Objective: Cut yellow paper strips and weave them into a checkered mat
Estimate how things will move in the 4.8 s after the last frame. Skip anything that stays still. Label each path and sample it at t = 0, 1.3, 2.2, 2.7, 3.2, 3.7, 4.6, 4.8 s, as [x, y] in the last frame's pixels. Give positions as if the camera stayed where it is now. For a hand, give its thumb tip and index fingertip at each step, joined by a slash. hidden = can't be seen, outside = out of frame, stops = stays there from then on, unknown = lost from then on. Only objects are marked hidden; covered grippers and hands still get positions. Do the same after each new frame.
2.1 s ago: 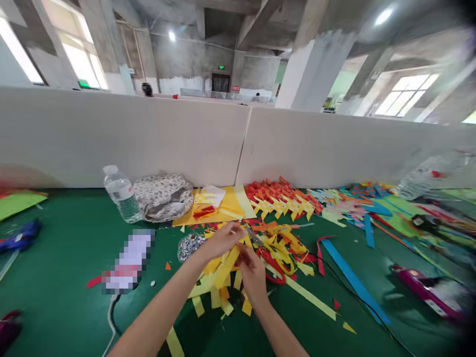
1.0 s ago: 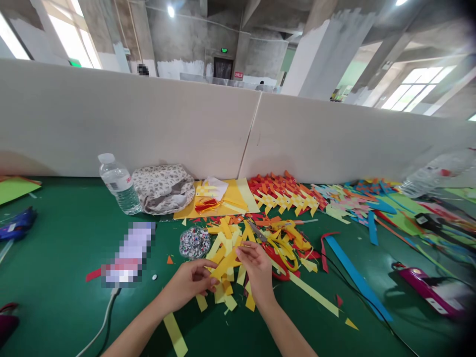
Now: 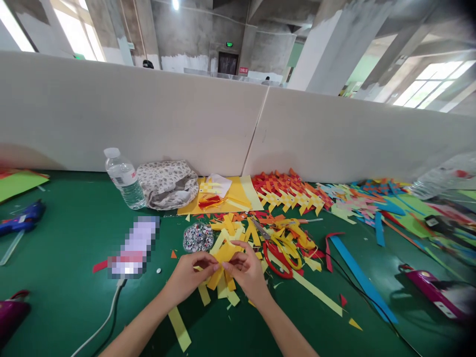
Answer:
red and yellow handled scissors: [270, 242] [270, 242] [270, 242] [270, 242] [270, 242] [270, 242] [285, 239] [259, 272]
golden yellow paper strip: [223, 260] [221, 262] [224, 260] [222, 260] [224, 258] [218, 252] [207, 242] [207, 241]
left hand: [218, 264]/[218, 266] [218, 266]/[221, 269] [217, 261]/[220, 268] [220, 267]/[223, 273] [226, 275]/[222, 275] [224, 269]/[217, 270] [215, 255]/[211, 257] [214, 254]/[211, 257]
right hand: [224, 264]/[232, 243] [223, 263]/[229, 243] [228, 259]/[235, 243] [225, 262]/[233, 244] [227, 258]/[235, 245] [247, 252]/[245, 247] [277, 250]/[284, 253] [249, 280]/[258, 266]

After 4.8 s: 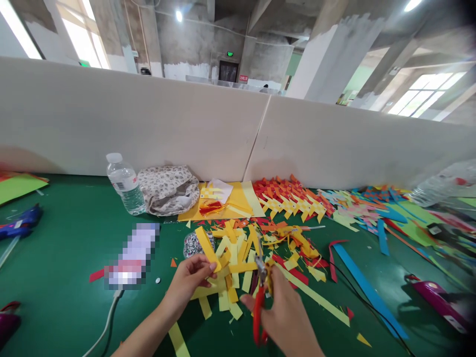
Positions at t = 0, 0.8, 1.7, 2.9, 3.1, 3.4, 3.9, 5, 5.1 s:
red and yellow handled scissors: [262, 283] [240, 299] stops
golden yellow paper strip: [208, 249] [211, 257] [213, 258] [213, 263] [212, 263] [212, 263] [212, 261] [216, 265] [216, 266]
left hand: [216, 263]/[212, 267] [221, 274]/[219, 274] [222, 275]/[221, 280] [215, 269]/[215, 267] [217, 269]/[216, 268] [217, 269]/[218, 266] [216, 267]/[215, 268] stops
right hand: [252, 292]/[261, 277] [233, 312]/[247, 290] [235, 316]/[248, 303] [234, 320]/[252, 323] [233, 320]/[250, 318] [230, 317]/[247, 311] [230, 315]/[245, 316] stops

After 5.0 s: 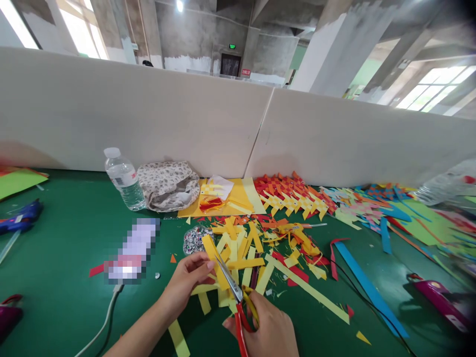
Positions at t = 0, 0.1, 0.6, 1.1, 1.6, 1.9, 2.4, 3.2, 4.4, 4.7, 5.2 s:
golden yellow paper strip: [216, 262] [215, 263] [214, 264] [215, 267] [218, 267] [216, 272] [217, 273] [217, 280] [223, 290] stops
left hand: [214, 264]/[213, 263] [214, 264]/[212, 263] [215, 263]/[213, 265] [216, 266]/[214, 266] [215, 266]/[213, 264] [213, 261]/[211, 263] [213, 261]/[211, 264] [217, 266]/[213, 269] [224, 274]/[219, 277] [225, 276]/[221, 279] [226, 277]/[221, 280]

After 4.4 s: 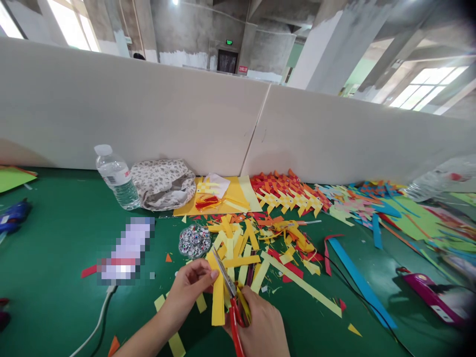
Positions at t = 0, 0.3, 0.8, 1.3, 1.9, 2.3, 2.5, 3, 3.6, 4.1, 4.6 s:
red and yellow handled scissors: [234, 295] [234, 295] [235, 292] [245, 281] [251, 278] [259, 276] [277, 265] [304, 266] [280, 269] [262, 275] [293, 279]
golden yellow paper strip: [218, 288] [219, 290] [219, 290] [218, 280] [214, 270] [217, 270] [238, 251] [265, 246] stops
left hand: [219, 272]/[215, 275] [221, 274]/[216, 277] [222, 275]/[216, 278] [216, 266]/[211, 269] [201, 249]/[203, 253] [200, 248]/[204, 252] [199, 249]/[204, 253] [219, 296]/[221, 279] [215, 282]/[219, 254] [196, 261]/[203, 254] [229, 309]/[235, 300]
right hand: [233, 313]/[236, 304] [231, 310]/[237, 303] [229, 303]/[237, 303] [215, 295]/[232, 287] [222, 289]/[238, 288] [228, 285]/[243, 285] [248, 272]/[261, 272] [276, 266]/[283, 264] [251, 271]/[266, 273] [236, 284]/[248, 282] [276, 289]/[282, 289]

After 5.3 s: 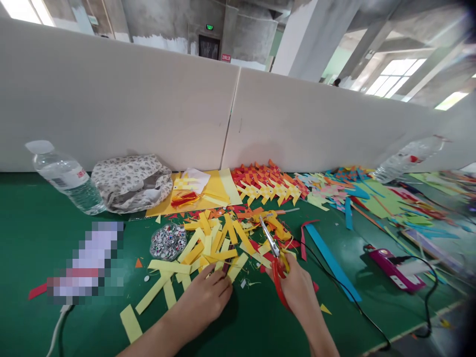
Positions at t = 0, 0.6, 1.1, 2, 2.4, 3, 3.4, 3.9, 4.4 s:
red and yellow handled scissors: [277, 258] [275, 258] [302, 256] [220, 268] [247, 264] [224, 280] [216, 283] stops
long pale yellow paper strip: [265, 262] [257, 261] [238, 233] [147, 256] [157, 266] [155, 265] [147, 269] [145, 271] [139, 273]
left hand: [229, 291]/[235, 288] [191, 302]/[205, 281] [206, 310]/[214, 304] [190, 264]/[187, 260] [186, 258]/[184, 246] [181, 252]/[177, 247] [181, 253]/[185, 256] [185, 258]/[186, 250] [181, 254]/[183, 251]
right hand: [270, 266]/[277, 260] [282, 271]/[282, 265] [280, 246]/[289, 245] [195, 272]/[208, 269] [218, 261]/[233, 269] [197, 283]/[214, 284] [189, 286]/[204, 282] [191, 283]/[201, 272] [190, 284]/[207, 284]

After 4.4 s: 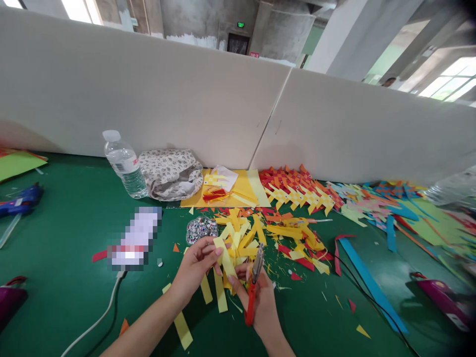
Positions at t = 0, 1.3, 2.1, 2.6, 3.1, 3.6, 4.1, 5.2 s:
red and yellow handled scissors: [254, 283] [254, 282] [254, 278] [272, 268] [291, 270] [295, 273] [303, 275] [270, 276]
long pale yellow paper strip: [225, 261] [225, 261] [224, 259] [235, 254] [247, 274] [243, 281] [245, 291] [230, 250]
left hand: [224, 249]/[223, 246] [223, 246]/[222, 249] [220, 244]/[218, 248] [218, 253]/[223, 252] [237, 294]/[242, 291] [240, 283]/[236, 291] [241, 297]/[237, 303] [230, 256]/[227, 262]
right hand: [229, 279]/[245, 282] [227, 281]/[247, 282] [230, 275]/[241, 272] [247, 264]/[254, 266] [254, 265]/[269, 272] [255, 264]/[270, 273] [262, 260]/[267, 267] [236, 277]/[252, 279]

